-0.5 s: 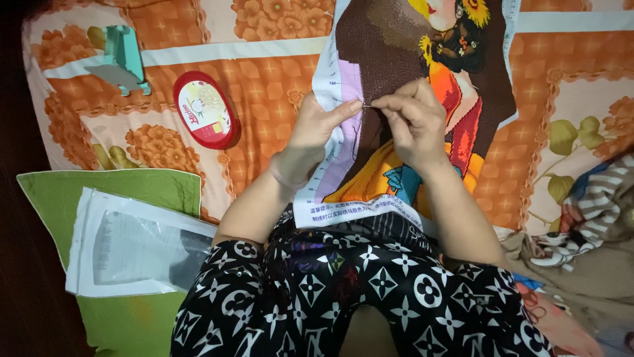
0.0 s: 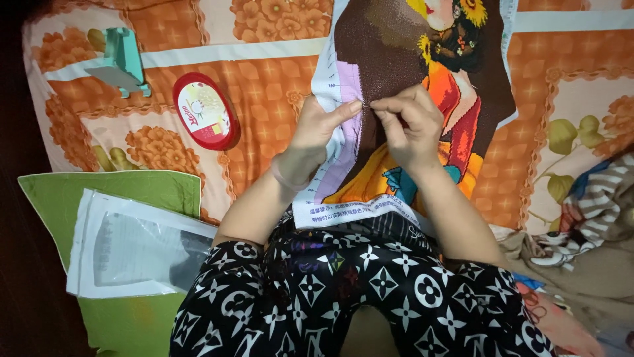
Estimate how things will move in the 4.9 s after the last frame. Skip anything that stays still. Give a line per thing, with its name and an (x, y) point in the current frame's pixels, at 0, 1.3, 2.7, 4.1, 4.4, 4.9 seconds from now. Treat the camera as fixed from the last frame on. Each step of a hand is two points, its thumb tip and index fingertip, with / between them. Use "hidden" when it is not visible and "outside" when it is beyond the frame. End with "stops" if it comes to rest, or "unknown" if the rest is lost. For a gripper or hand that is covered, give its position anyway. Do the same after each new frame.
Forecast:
right hand: (380, 104)/(374, 103) (382, 104)/(375, 100) (380, 101)/(365, 95) (370, 92)/(368, 98) (371, 91)/(368, 97) (365, 97)/(364, 92)

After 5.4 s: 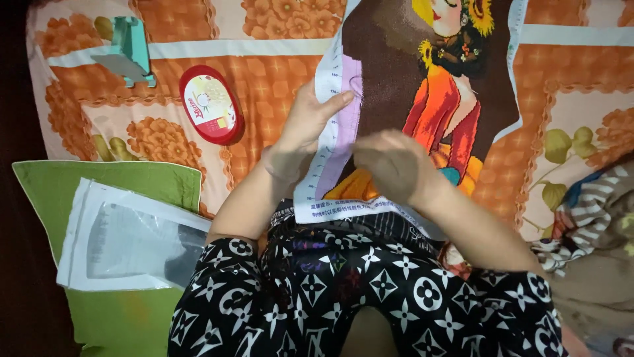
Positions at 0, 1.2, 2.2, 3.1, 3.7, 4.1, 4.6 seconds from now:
needle with brown thread: (355, 149) (446, 187) (456, 173) (443, 181) (404, 192) (399, 192) (390, 193)
left hand: (355, 91)/(347, 82) (358, 63)/(351, 52) (336, 143)/(339, 125) (335, 160)/(338, 138) (341, 146)/(346, 125) (358, 134)/(349, 124) (359, 120)/(355, 108)
right hand: (362, 160)/(356, 153) (466, 207)/(462, 215) (482, 189)/(486, 189) (466, 200)/(465, 199) (438, 227)/(426, 230) (431, 231)/(425, 237) (428, 221)/(418, 229)

